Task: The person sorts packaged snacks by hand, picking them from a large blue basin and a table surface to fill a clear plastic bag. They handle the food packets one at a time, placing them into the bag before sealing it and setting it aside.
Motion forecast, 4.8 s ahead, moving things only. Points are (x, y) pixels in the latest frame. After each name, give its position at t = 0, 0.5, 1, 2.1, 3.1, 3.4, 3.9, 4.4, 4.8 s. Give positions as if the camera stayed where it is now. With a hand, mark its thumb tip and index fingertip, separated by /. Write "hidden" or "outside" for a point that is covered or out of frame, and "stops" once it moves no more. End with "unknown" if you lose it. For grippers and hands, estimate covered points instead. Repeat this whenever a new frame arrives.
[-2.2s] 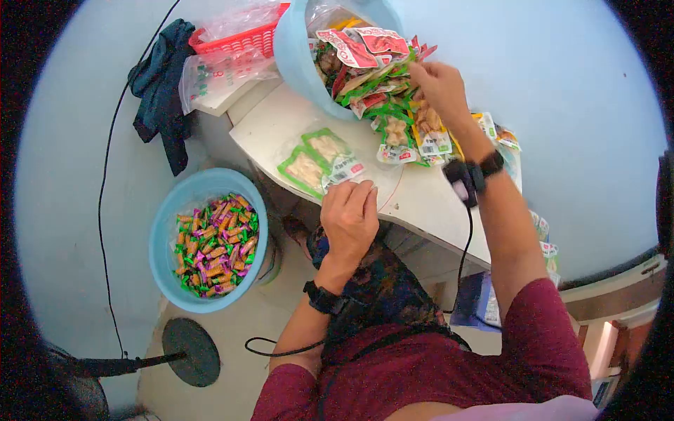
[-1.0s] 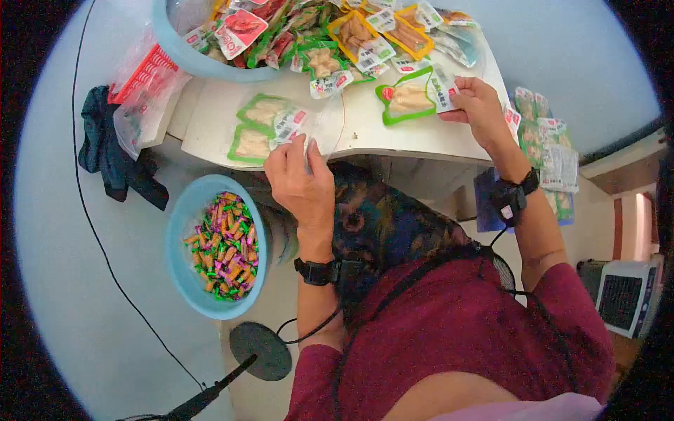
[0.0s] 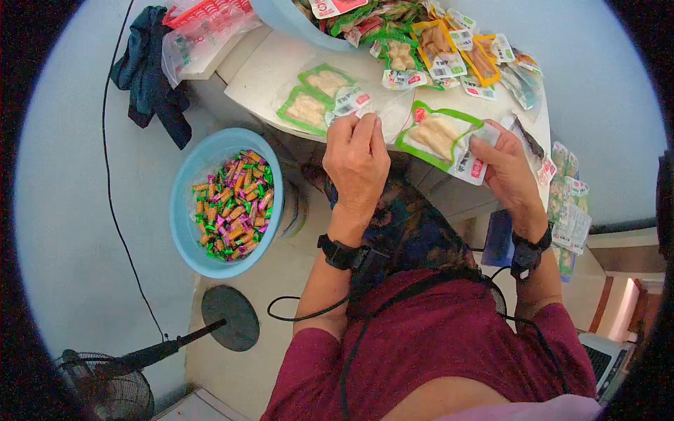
clear plastic zip bag with snacks: (345, 105) (338, 105) (333, 104) (334, 99) (351, 99) (350, 97) (353, 94) stops
green-edged snack packet: (447, 141) (379, 119) (337, 91) (330, 78) (348, 78) (349, 78) stops
right hand: (475, 137)/(466, 122) (401, 120)/(390, 102) (358, 94)/(354, 83) (351, 89)/(353, 88) (372, 108)/(368, 104) (423, 83)/(414, 78) outside outside outside

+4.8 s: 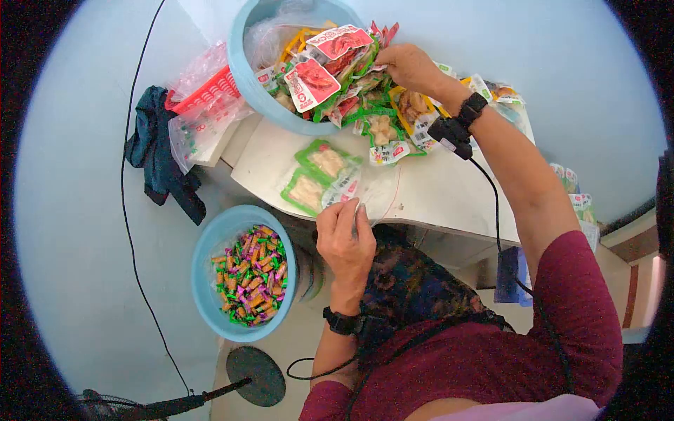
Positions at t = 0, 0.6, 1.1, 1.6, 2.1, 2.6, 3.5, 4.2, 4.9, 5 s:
clear plastic zip bag with snacks: (337, 182) (336, 180) (334, 183) (341, 193) (335, 196) (322, 197) (322, 198) (317, 198) stops
green-edged snack packet: (332, 165) (330, 165) (330, 167) (334, 175) (329, 178) (319, 180) (316, 182) (313, 180) hidden hidden
green-edged snack packet: hidden hidden (358, 34) (431, 130) (424, 206) (396, 216) (366, 199) (321, 201) (306, 189) (307, 187)
left hand: (360, 210)/(355, 200) (362, 210)/(356, 200) (358, 210)/(352, 201) (364, 212)/(357, 205) (356, 207)/(352, 202) (353, 209)/(347, 202) (351, 204)/(346, 199) (347, 212)/(342, 204) (351, 212)/(346, 206) (354, 210)/(349, 204)
right hand: (390, 67)/(379, 63) (357, 58)/(355, 56) (369, 17)/(379, 17) (450, 115)/(445, 119) (442, 189)/(437, 191) (404, 206)/(397, 200) (388, 227)/(373, 213) (365, 230)/(351, 220) (331, 222)/(312, 197) (336, 222)/(316, 197)

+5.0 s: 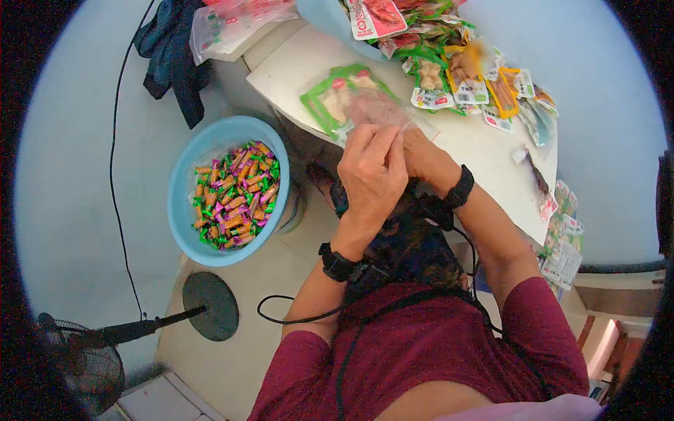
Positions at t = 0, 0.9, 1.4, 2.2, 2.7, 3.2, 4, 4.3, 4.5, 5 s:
clear plastic zip bag with snacks: (361, 106) (368, 119) (374, 122) (458, 202) (463, 294) (479, 280) (487, 282) (497, 279) (496, 277) (494, 295)
left hand: (395, 137)/(394, 128) (374, 178)/(375, 160) (381, 195)/(395, 176) (355, 179)/(360, 164) (399, 288)/(400, 280) (415, 281)/(424, 253) (487, 274)/(484, 253) (494, 264)/(486, 254) (493, 272)/(490, 264) (483, 284)/(481, 283)
right hand: (362, 147)/(348, 114) (431, 162)/(419, 149) (451, 140)/(435, 134) (538, 154)/(542, 155) (512, 260)/(513, 253) (535, 237)/(534, 213) (536, 235)/(538, 210) (539, 243)/(541, 216) (517, 251)/(510, 236) (514, 269)/(508, 267)

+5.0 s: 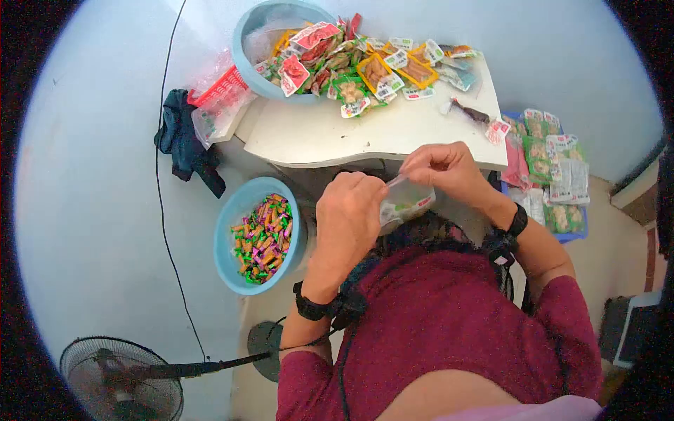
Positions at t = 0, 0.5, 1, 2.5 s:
clear plastic zip bag with snacks: (405, 200) (384, 208) (401, 216) (388, 228)
left hand: (382, 192)/(380, 192) (326, 214)/(322, 214) (377, 199)/(374, 194) (379, 211)/(381, 209)
right hand: (410, 173)/(408, 176) (414, 173)/(411, 179) (407, 189)/(405, 191) (413, 227)/(401, 213)

